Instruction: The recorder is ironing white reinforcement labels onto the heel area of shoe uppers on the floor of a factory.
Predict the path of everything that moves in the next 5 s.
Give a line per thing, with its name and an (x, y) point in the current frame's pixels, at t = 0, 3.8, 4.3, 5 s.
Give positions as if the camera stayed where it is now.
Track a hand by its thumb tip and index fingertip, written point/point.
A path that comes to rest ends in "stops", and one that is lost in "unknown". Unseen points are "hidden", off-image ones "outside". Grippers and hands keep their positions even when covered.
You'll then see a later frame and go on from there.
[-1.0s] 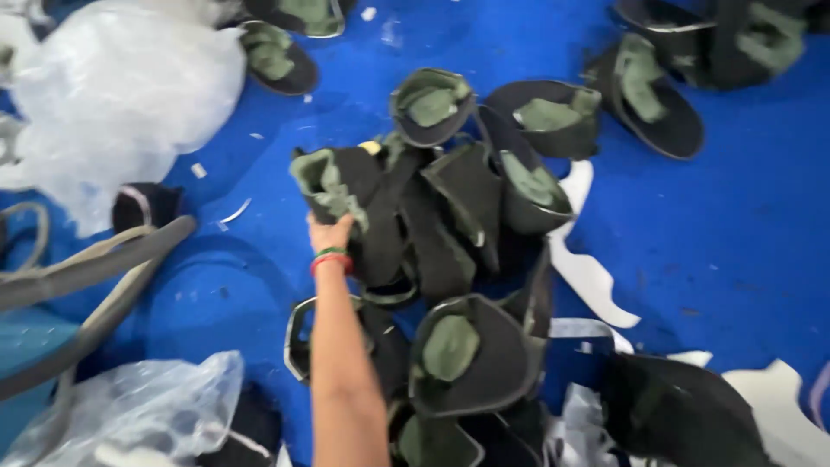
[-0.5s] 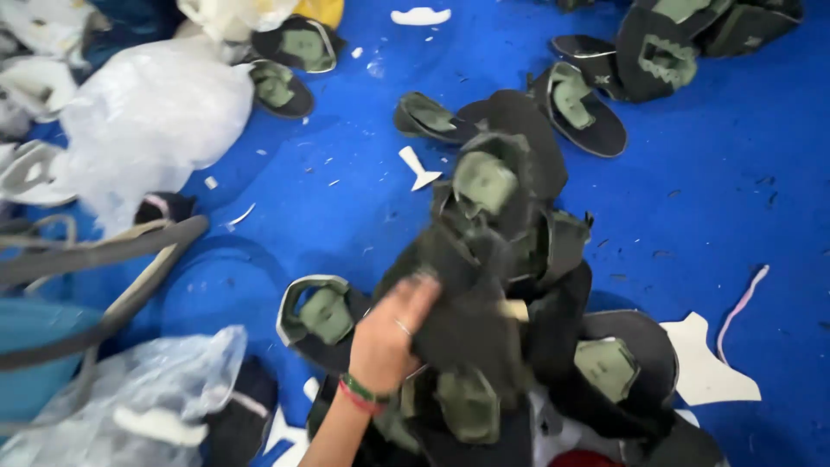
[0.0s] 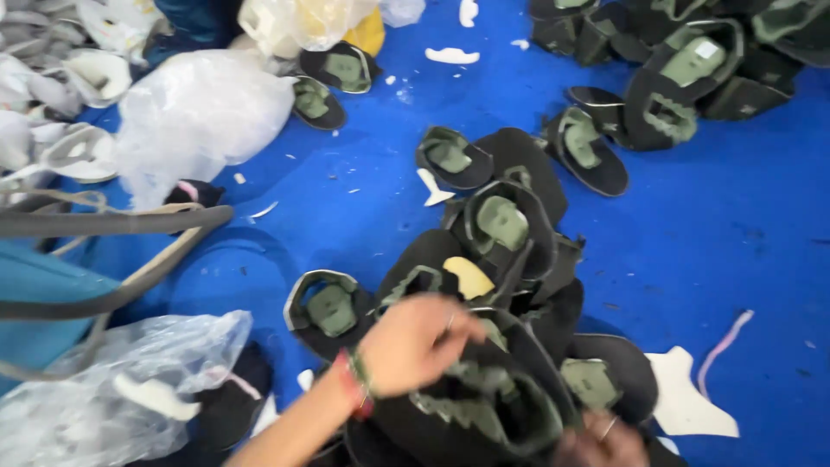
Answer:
black shoe upper with green lining: (586, 150) (565, 168) (483, 210) hidden
left hand: (463, 338)/(477, 339) (567, 206)/(572, 172) (547, 286)/(532, 269) (599, 162)/(593, 131)

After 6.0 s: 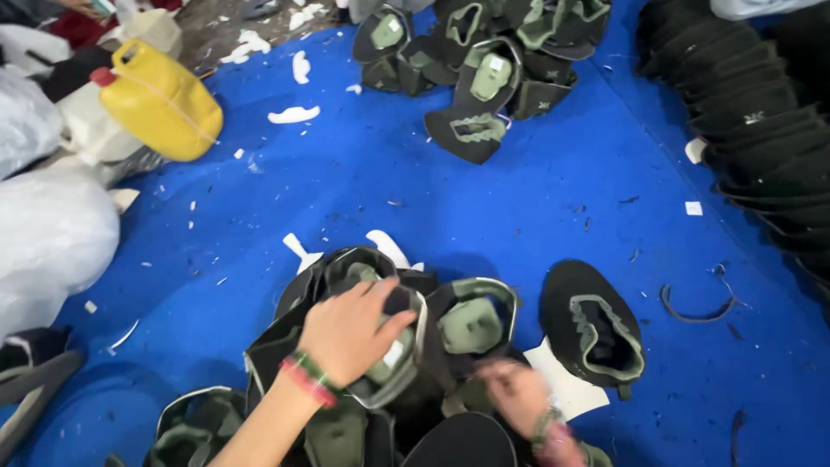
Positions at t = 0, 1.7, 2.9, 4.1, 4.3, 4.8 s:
right hand: (489, 383)/(484, 364) outside unknown

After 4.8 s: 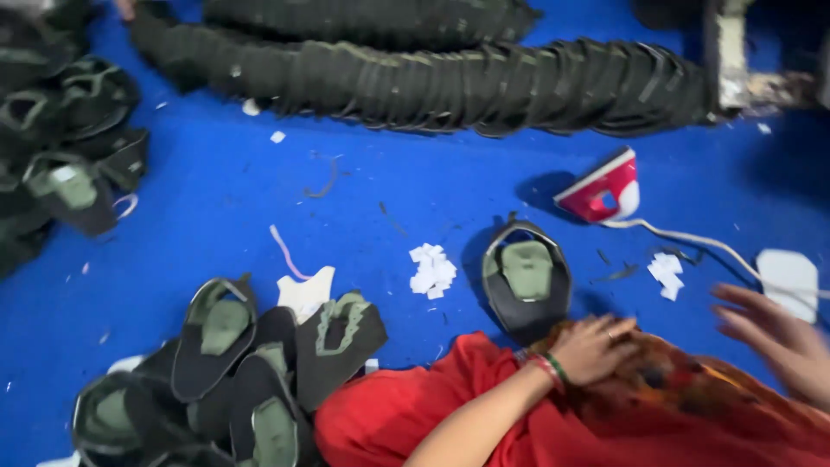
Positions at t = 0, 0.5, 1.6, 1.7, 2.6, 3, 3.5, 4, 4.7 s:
black shoe upper with green lining: (527, 279) (527, 279) (527, 312) (526, 308) (517, 297) (516, 300) (514, 296) (512, 300) (510, 304)
small white label: hidden hidden hidden hidden hidden hidden (687, 286) (553, 272) (519, 256)
left hand: (625, 350)/(637, 330) (628, 332)/(634, 332) (522, 269)/(511, 259) (529, 268)/(519, 257) (560, 297)/(541, 270) (559, 298)/(539, 273) (555, 296)/(535, 272) (555, 301)/(534, 276) (552, 287)/(521, 258)

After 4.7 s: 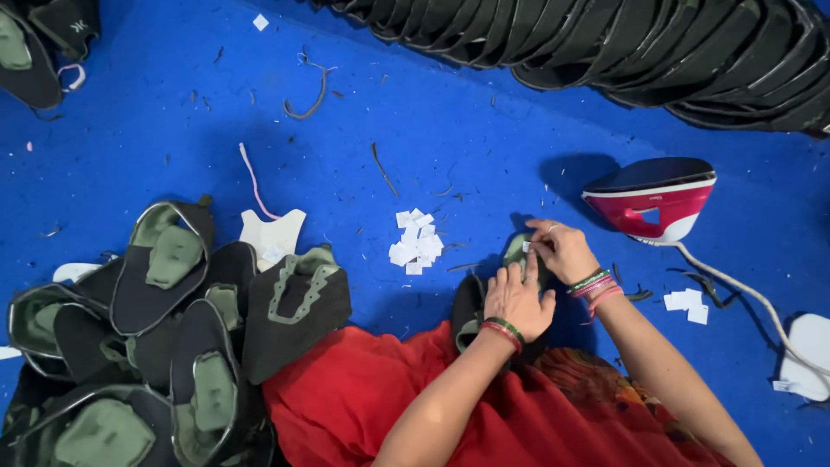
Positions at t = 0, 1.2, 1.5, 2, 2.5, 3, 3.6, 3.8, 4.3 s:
pink and white electric iron: (651, 200) (649, 194) (594, 229) (603, 246) (592, 237) (587, 241) (571, 244) (567, 245) (573, 222)
left hand: (554, 297)/(529, 251) (544, 295)/(524, 249) (546, 292)/(524, 244) (550, 287)/(527, 241) (554, 322)/(532, 282) (558, 336)/(537, 279) (554, 339)/(534, 281) (550, 338)/(532, 281) (534, 334)/(528, 290)
right hand: (535, 246)/(531, 229) (635, 222)/(674, 212) (585, 247)/(617, 217) (565, 270)/(600, 239) (553, 245)/(588, 213) (551, 259)/(567, 224) (535, 258)/(556, 223) (536, 246)/(561, 211) (528, 234)/(555, 204)

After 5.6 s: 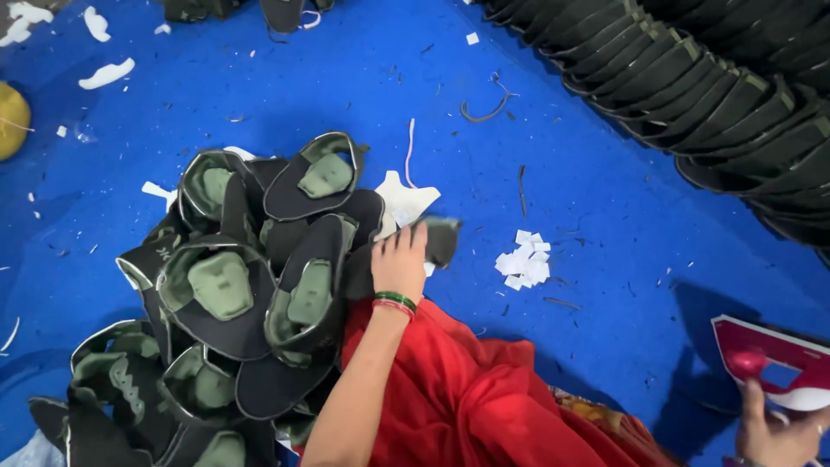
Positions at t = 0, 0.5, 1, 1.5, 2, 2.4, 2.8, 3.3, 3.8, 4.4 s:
pink and white electric iron: (776, 366) (796, 362) (796, 362) (796, 362) (796, 362) (796, 362) (796, 362) (789, 355) (703, 319) (674, 326)
black shoe upper with green lining: (402, 257) (639, 297) (622, 363) (589, 343) (579, 357) (586, 364) (579, 363) (574, 363) (582, 352) (578, 362)
small white label: hidden hidden hidden (506, 260) (597, 306) (620, 319) (618, 316) (617, 318) hidden hidden
left hand: (414, 250)/(419, 223) (604, 269)/(594, 229) (648, 333)/(623, 335) (512, 288)/(516, 283) (593, 302)/(597, 301) (613, 313)/(616, 312) (588, 354)/(611, 314) (585, 332)/(609, 315) (612, 341)/(608, 331) (620, 406)/(623, 357)
right hand: (761, 392)/(800, 391) (695, 340)/(658, 307) (684, 387)/(690, 364) (580, 365)/(581, 338) (589, 362)/(604, 337) (581, 364)/(627, 319) (580, 368)/(618, 320) (751, 380)/(780, 391) (633, 322)/(668, 330) (623, 328)/(657, 332)

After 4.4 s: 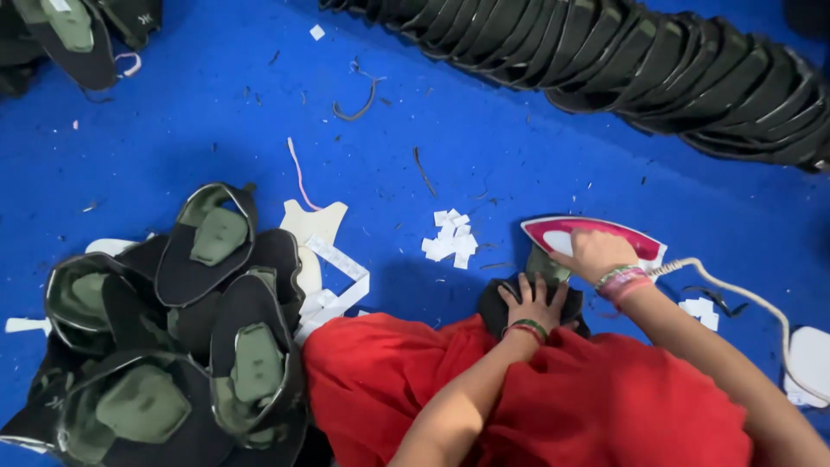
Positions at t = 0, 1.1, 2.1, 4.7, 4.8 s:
pink and white electric iron: (594, 244) (653, 217) (666, 230) stops
black shoe upper with green lining: (532, 301) (327, 49) hidden hidden hidden
left hand: (579, 325)/(566, 281) (361, 154)/(345, 121) unknown
right hand: (556, 258)/(584, 249) (654, 218)/(660, 229) outside outside/(650, 447) outside/(536, 440)

